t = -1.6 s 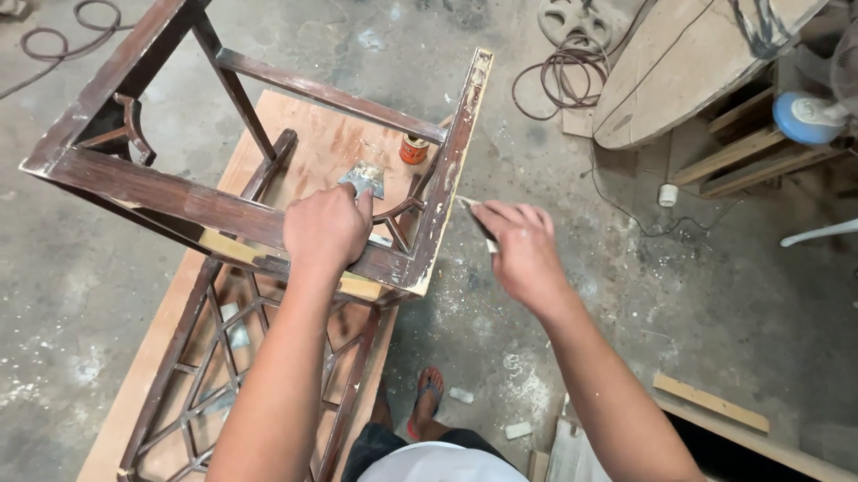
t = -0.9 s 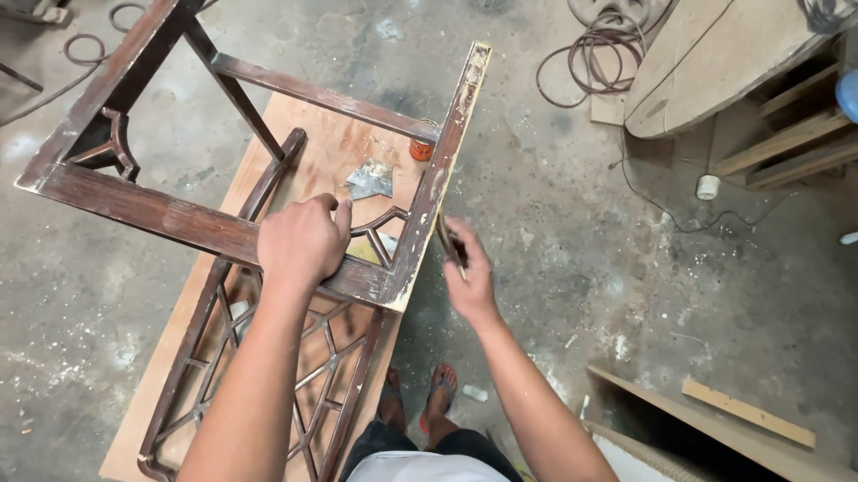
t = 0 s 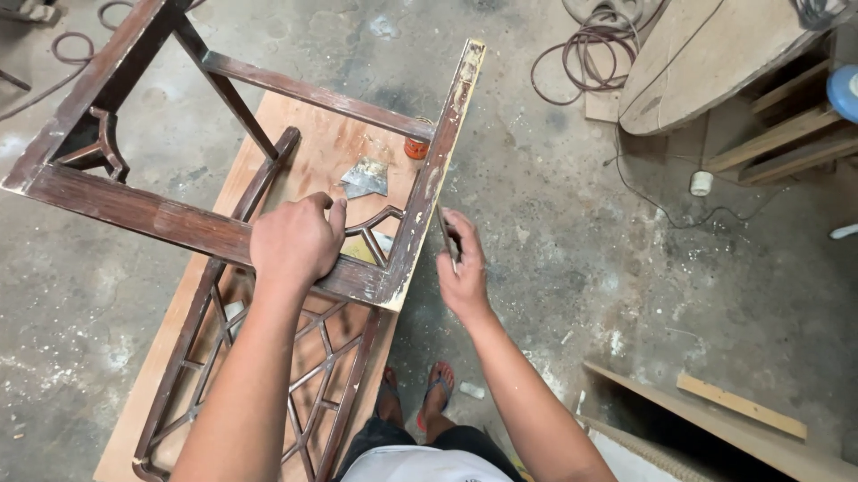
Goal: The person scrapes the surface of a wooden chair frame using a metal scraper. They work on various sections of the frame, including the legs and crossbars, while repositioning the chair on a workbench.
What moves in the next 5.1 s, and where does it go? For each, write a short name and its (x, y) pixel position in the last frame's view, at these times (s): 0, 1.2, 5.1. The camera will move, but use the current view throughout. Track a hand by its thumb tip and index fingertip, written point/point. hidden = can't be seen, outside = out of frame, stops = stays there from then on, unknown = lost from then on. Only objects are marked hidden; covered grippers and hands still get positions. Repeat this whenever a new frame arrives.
dark wooden chair frame: (231, 241) (235, 229) (282, 249)
dark metal scraper with pale grip: (448, 241) (476, 240) hidden
small orange can of wood filler: (417, 146) (417, 146) (378, 434)
left hand: (342, 205)/(331, 211) (342, 202)/(331, 213) (396, 432)/(358, 433)
right hand: (447, 251)/(447, 212) (473, 258)/(459, 208) unknown

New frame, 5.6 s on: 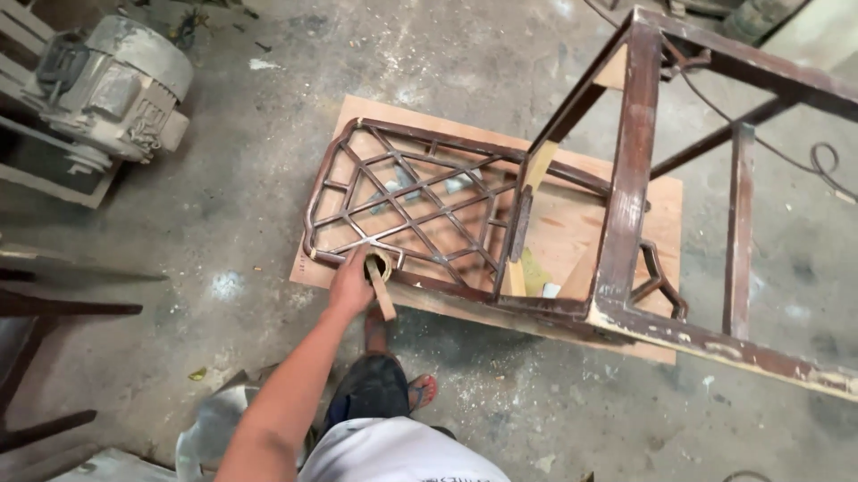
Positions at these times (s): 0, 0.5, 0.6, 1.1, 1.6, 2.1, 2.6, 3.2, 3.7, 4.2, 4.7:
dark metal scraper with pale grip: hidden (509, 428) (484, 387) (391, 259) (392, 262) (391, 257) (387, 251) (377, 253) (376, 267) (440, 327) (636, 419)
small orange can of wood filler: (377, 268) (377, 237) (379, 234) (377, 242) stops
flat wooden stirring stick: (382, 292) (379, 248) (378, 246) (384, 256) (384, 256) (378, 243) (342, 228) (345, 239) (342, 227) (355, 222) (355, 222)
left hand: (375, 284)/(366, 246) (376, 249)/(367, 206) (369, 249)/(369, 207) (357, 227)/(357, 227) (351, 217)/(351, 229) (359, 230)/(350, 241) (350, 223)/(356, 240) (342, 242)/(348, 247) (344, 234)/(349, 246) (362, 259)/(342, 269) (627, 193)/(637, 184)

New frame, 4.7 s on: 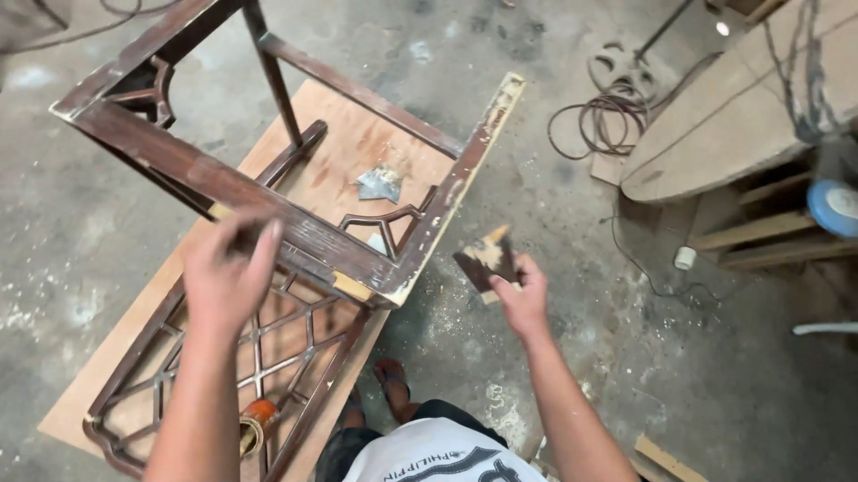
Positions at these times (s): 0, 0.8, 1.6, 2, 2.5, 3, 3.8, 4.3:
dark metal scraper with pale grip: (488, 264) (454, 289) (475, 227) (423, 257) (399, 283) (462, 240) (449, 280) (476, 271)
left hand: (284, 234)/(277, 222) (343, 179)/(331, 186) (348, 179)/(332, 191) (347, 178)/(334, 190) (348, 180)/(333, 190) (343, 181)/(330, 193) stops
right hand: (489, 279)/(504, 273) (448, 296)/(449, 260) (489, 251)/(470, 224) (442, 281)/(427, 261) (425, 313)/(401, 279) (467, 261)/(473, 226) (445, 301)/(452, 266) (485, 297)/(466, 258)

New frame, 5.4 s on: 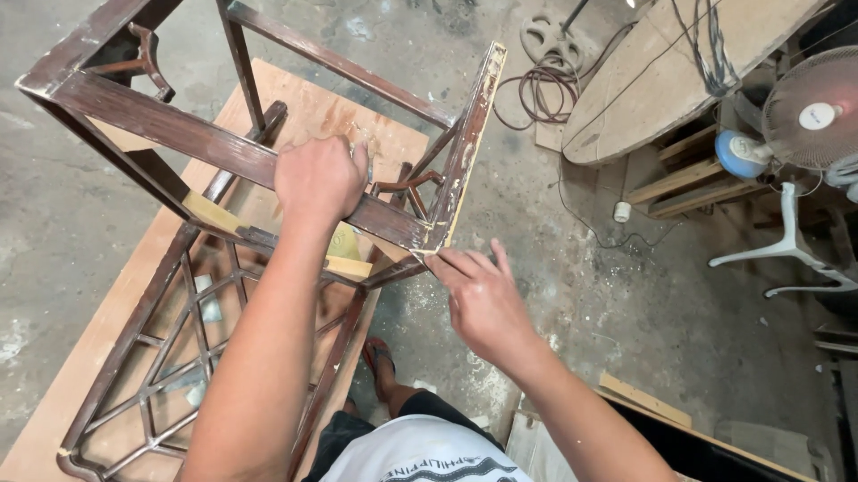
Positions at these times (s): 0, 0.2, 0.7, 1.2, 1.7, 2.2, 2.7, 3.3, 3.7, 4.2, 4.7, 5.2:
dark wooden chair frame: (241, 174) (244, 174) (260, 178) (279, 189) (266, 187) (247, 186) (242, 184) (237, 184) (239, 188) (245, 193) (251, 202) (257, 200)
dark metal scraper with pale grip: (432, 265) (500, 240) (464, 245) (476, 265) (461, 282) (481, 274) (437, 279) (444, 277) (471, 245) (458, 228) stops
left hand: (363, 149)/(342, 166) (364, 149)/(343, 167) (362, 151)/(342, 172) (355, 153)/(336, 168) (354, 157)/(336, 175) (357, 152)/(344, 171) (359, 152)/(351, 169) (358, 153)/(352, 171) (360, 151)/(350, 175) (358, 151)/(345, 169) (347, 143)/(336, 178) (345, 142)/(335, 180)
right hand: (464, 286)/(431, 263) (496, 258)/(477, 221) (465, 262)/(465, 232) (466, 275)/(466, 246) (456, 296)/(459, 268) (488, 299)/(470, 258) (467, 308)/(438, 278) (466, 306)/(442, 264) (456, 284)/(431, 280) (475, 252)/(440, 250) (486, 242)/(446, 257) (484, 242)/(447, 255)

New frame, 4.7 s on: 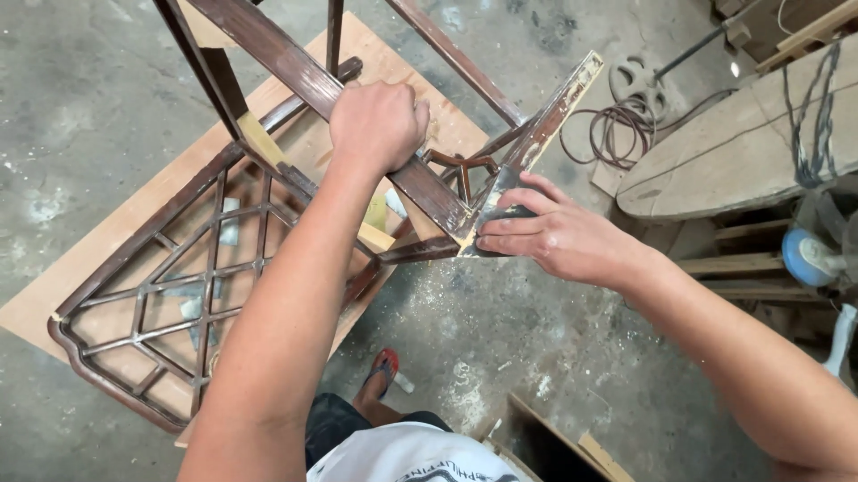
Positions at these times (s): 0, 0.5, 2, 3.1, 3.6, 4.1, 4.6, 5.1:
dark wooden chair frame: (306, 127) (312, 126) (311, 118) (311, 106) (306, 103) (310, 105) (313, 110) (314, 113)
dark metal scraper with pale grip: (499, 221) (498, 217) (486, 262) (499, 230) (501, 286) (502, 258) (469, 313) (449, 293)
right hand: (528, 241)/(481, 242) (525, 240)/(483, 242) (480, 281)/(493, 243) (516, 262)/(501, 228) (496, 313)/(491, 259) (500, 273)/(515, 249) (458, 306)/(460, 286) (452, 298)/(461, 324)

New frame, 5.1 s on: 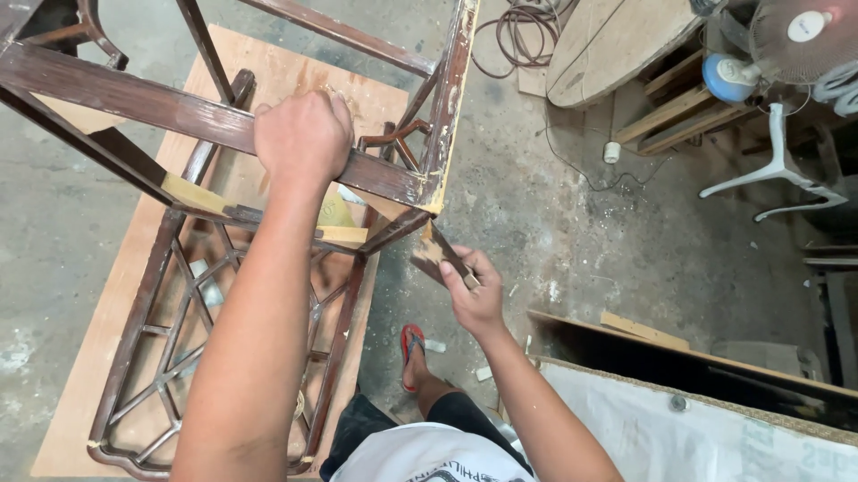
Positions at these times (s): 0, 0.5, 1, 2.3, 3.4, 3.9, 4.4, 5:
dark wooden chair frame: (239, 150) (239, 149) (248, 150) (304, 157) (326, 111) (346, 139) (293, 170) (279, 162)
dark metal scraper with pale grip: (440, 257) (444, 263) (471, 235) (571, 255) (556, 186) hidden hidden (467, 145)
left hand: (339, 100)/(327, 124) (336, 95)/(321, 131) (342, 101)/(327, 126) (343, 96)/(323, 117) (370, 141)/(259, 128) (387, 173)/(313, 184) (279, 126)/(235, 164) (284, 143)/(280, 143)
right hand: (443, 260)/(461, 279) (454, 269)/(454, 272) (468, 236)/(476, 232) (574, 256)/(577, 247) (550, 187)/(555, 185) unknown

